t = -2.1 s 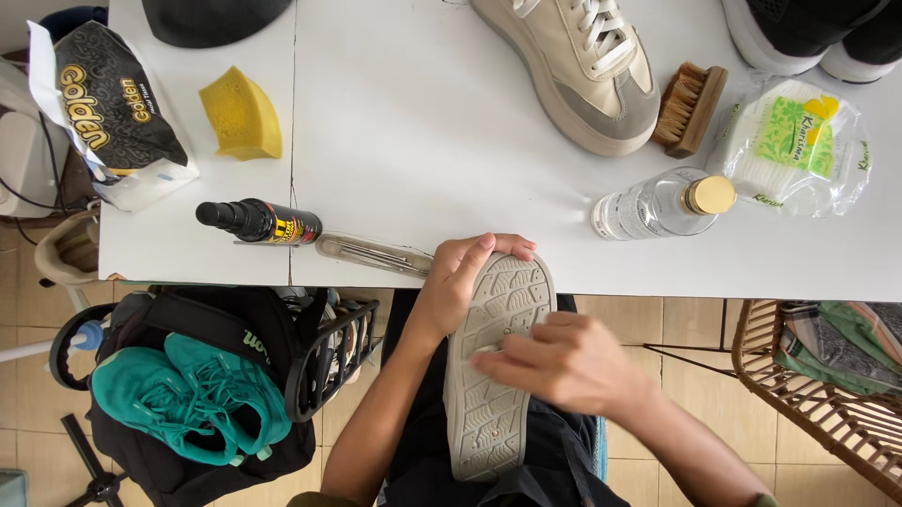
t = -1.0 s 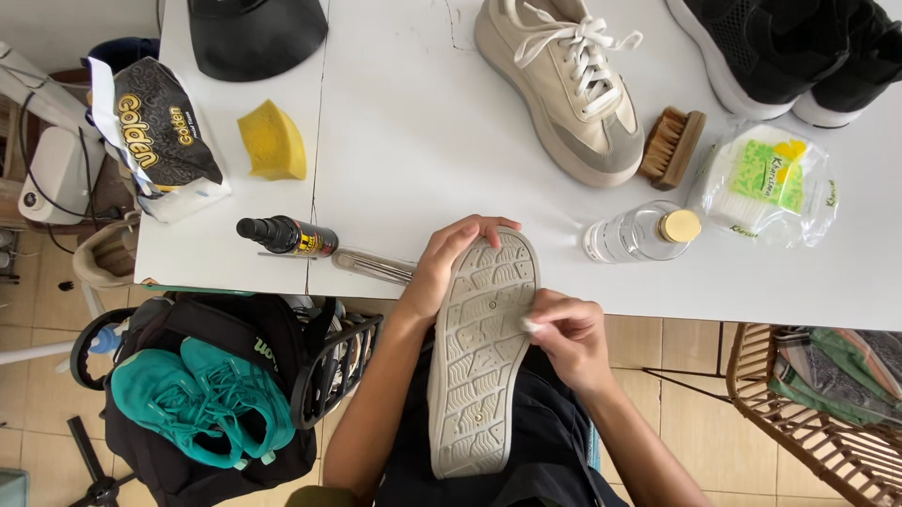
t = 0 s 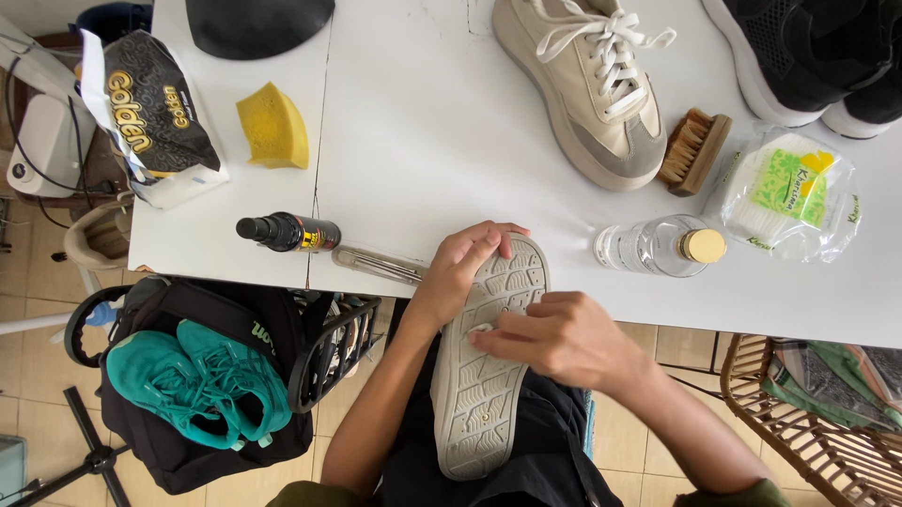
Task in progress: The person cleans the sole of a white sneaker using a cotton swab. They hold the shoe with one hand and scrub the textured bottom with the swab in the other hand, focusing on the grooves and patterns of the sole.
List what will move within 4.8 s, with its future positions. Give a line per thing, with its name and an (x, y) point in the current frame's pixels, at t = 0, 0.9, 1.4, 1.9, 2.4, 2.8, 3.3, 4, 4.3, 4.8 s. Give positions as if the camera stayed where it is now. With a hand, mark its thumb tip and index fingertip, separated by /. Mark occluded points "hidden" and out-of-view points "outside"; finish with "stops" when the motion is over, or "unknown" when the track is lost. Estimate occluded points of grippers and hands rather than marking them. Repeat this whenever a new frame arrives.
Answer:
white sneaker with patterned sole: (485, 358) (492, 357) (495, 355) (495, 353) (496, 358) (497, 351) (497, 359) (507, 355) stops
small white cotton swab wad: (481, 330) (499, 322) (521, 316) (520, 315) (566, 308) (553, 311) (546, 327) (539, 338) (522, 344) (537, 345)
left hand: (498, 230)/(509, 259) (509, 236)/(512, 263) (515, 239)/(516, 263) (511, 237)/(512, 261) (510, 238)/(513, 265) (511, 237)/(515, 262) (506, 240)/(508, 265) (525, 236)/(521, 259) stops
right hand: (491, 336)/(494, 344) (518, 323)/(498, 337) (539, 316)/(515, 329) (544, 313)/(514, 325) (607, 307)/(566, 316) (584, 313)/(546, 320) (586, 327)/(548, 335) (559, 343)/(542, 354) (542, 345)/(525, 354) (565, 339)/(552, 351)

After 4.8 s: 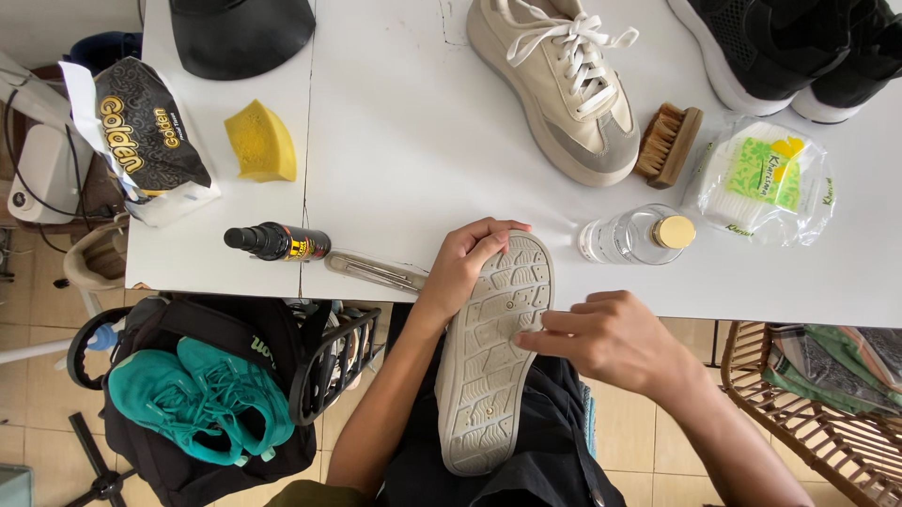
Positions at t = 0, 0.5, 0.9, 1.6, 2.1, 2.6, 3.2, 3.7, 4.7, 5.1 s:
white sneaker with patterned sole: (490, 353) (490, 353) (485, 351) (486, 351) (492, 351) (490, 348) (496, 351) (497, 350) (495, 323) (493, 300)
small white cotton swab wad: (520, 337) (524, 333) (472, 348) (473, 349) (540, 321) (489, 345) (552, 323) (558, 329) (545, 301) (502, 299)
left hand: (505, 232)/(502, 255) (507, 234)/(502, 255) (507, 236)/(503, 255) (505, 235)/(518, 250) (506, 233)/(503, 256) (504, 233)/(503, 255) (506, 232)/(504, 257) (511, 234)/(508, 257) (480, 264)/(491, 232) (500, 243)/(507, 208)
right hand: (546, 329)/(536, 342) (550, 327)/(534, 342) (486, 346)/(483, 358) (496, 355)/(468, 353) (568, 324)/(539, 330) (507, 359)/(487, 359) (577, 324)/(553, 333) (592, 327)/(566, 336) (550, 304)/(550, 302) (509, 300)/(502, 295)

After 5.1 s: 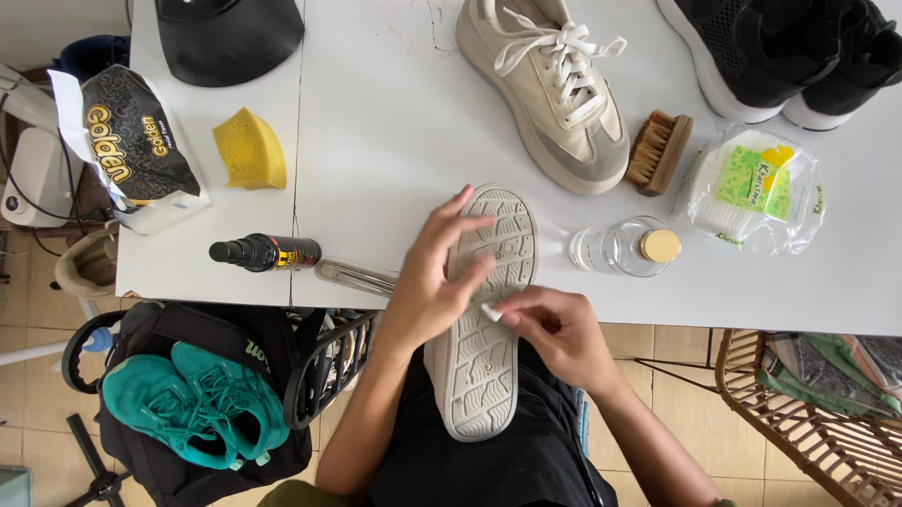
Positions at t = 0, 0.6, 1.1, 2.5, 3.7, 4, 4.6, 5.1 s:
small white cotton swab wad: (492, 311) (500, 311) (470, 329) (486, 325) (506, 289) (510, 279) (501, 279) (504, 286)
left hand: (489, 256)/(496, 220) (485, 257)/(488, 226) (483, 254)/(487, 232) (478, 255)/(482, 237) (502, 293)/(497, 286) (503, 285)/(493, 277) (503, 291)/(502, 275) (504, 290)/(497, 283)
right hand: (499, 312)/(492, 307) (527, 306)/(509, 317) (493, 323)/(479, 335) (509, 322)/(498, 336) (518, 300)/(517, 291) (518, 292)/(521, 282) (526, 285)/(518, 284) (514, 302)/(515, 293)

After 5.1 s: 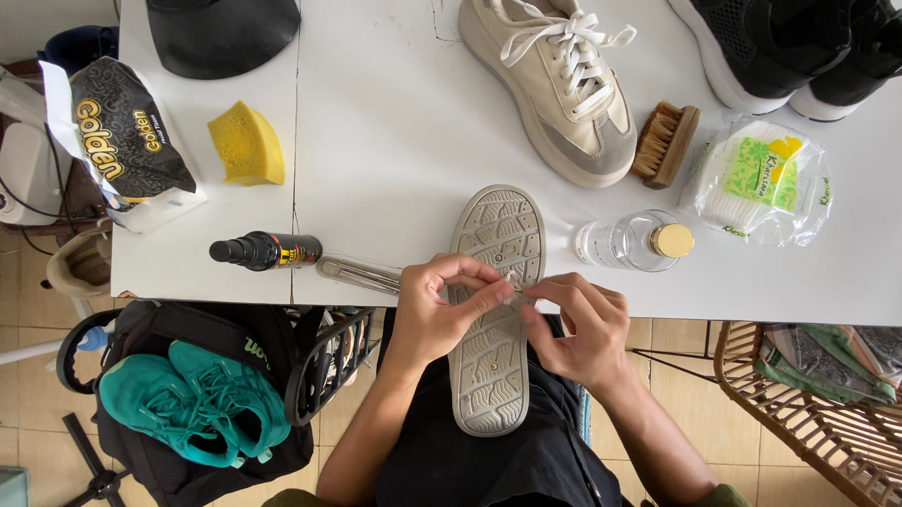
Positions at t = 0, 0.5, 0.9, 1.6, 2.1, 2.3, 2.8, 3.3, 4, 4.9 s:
white sneaker with patterned sole: (493, 311) (493, 311) (493, 311) (496, 307) (495, 309) (498, 309) (500, 310) (498, 310) (497, 302) (493, 288)
small white cotton swab wad: (513, 284) (510, 288) (506, 321) (474, 336) (495, 326) (525, 313) (507, 324) (553, 301) (546, 278) (473, 334)
left hand: (513, 288)/(505, 281) (514, 302)/(504, 294) (500, 306)/(510, 290) (453, 424)/(523, 289) (462, 419)/(525, 290) (469, 418)/(527, 292) (472, 419)/(528, 292) (477, 415)/(529, 290) (483, 344)/(491, 258) (468, 431)/(507, 273)
right hand: (523, 301)/(524, 291) (506, 305)/(504, 298) (516, 317)/(505, 320) (484, 341)/(483, 342) (512, 331)/(500, 331) (556, 310)/(529, 314) (553, 321)/(508, 327) (576, 310)/(556, 302) (554, 288)/(548, 272) (491, 335)/(474, 340)

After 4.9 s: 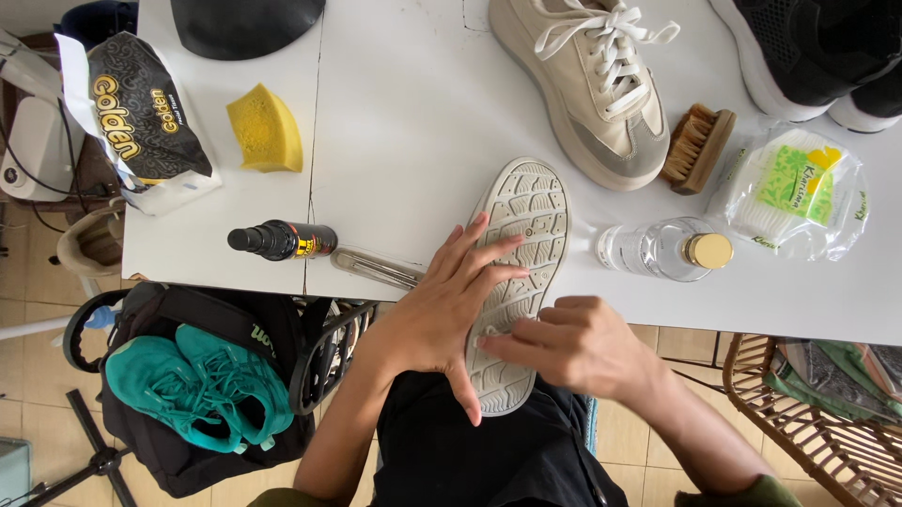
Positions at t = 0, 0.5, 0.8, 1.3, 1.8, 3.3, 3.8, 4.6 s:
small white cotton swab wad: (489, 334) (490, 333) (525, 317) (508, 323) (526, 322) (559, 312) (543, 316) (540, 315)
left hand: (481, 433)/(527, 273) (487, 427)/(525, 274) (489, 423)/(528, 275) (489, 421)/(522, 273) (498, 423)/(531, 276) (506, 417)/(532, 278) (506, 416)/(529, 277) (483, 431)/(528, 279)
right hand: (507, 336)/(490, 341) (515, 332)/(491, 340) (555, 312)/(524, 319) (527, 330)/(511, 323) (562, 314)/(524, 329) (614, 332)/(561, 315) (573, 318)/(550, 318) (572, 311)/(539, 321)

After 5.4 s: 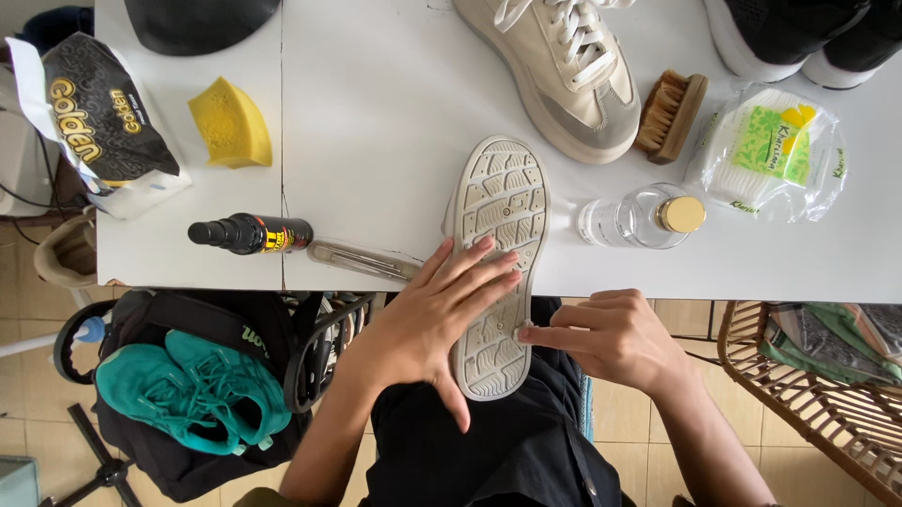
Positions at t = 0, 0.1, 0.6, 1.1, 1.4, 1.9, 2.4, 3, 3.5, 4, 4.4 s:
small white cotton swab wad: (523, 331) (502, 338) (476, 353) (486, 346) (471, 352) (469, 351) (490, 340) (527, 323) (468, 353) (531, 324) (521, 336)
right hand: (558, 317)/(523, 332) (522, 342)/(501, 340) (492, 359)/(480, 358) (506, 351)/(488, 349) (513, 345)/(473, 355) (487, 356)/(474, 359) (510, 344)/(497, 346) (582, 314)/(528, 328) (502, 347)/(470, 359) (570, 332)/(530, 327) (552, 331)/(525, 339)

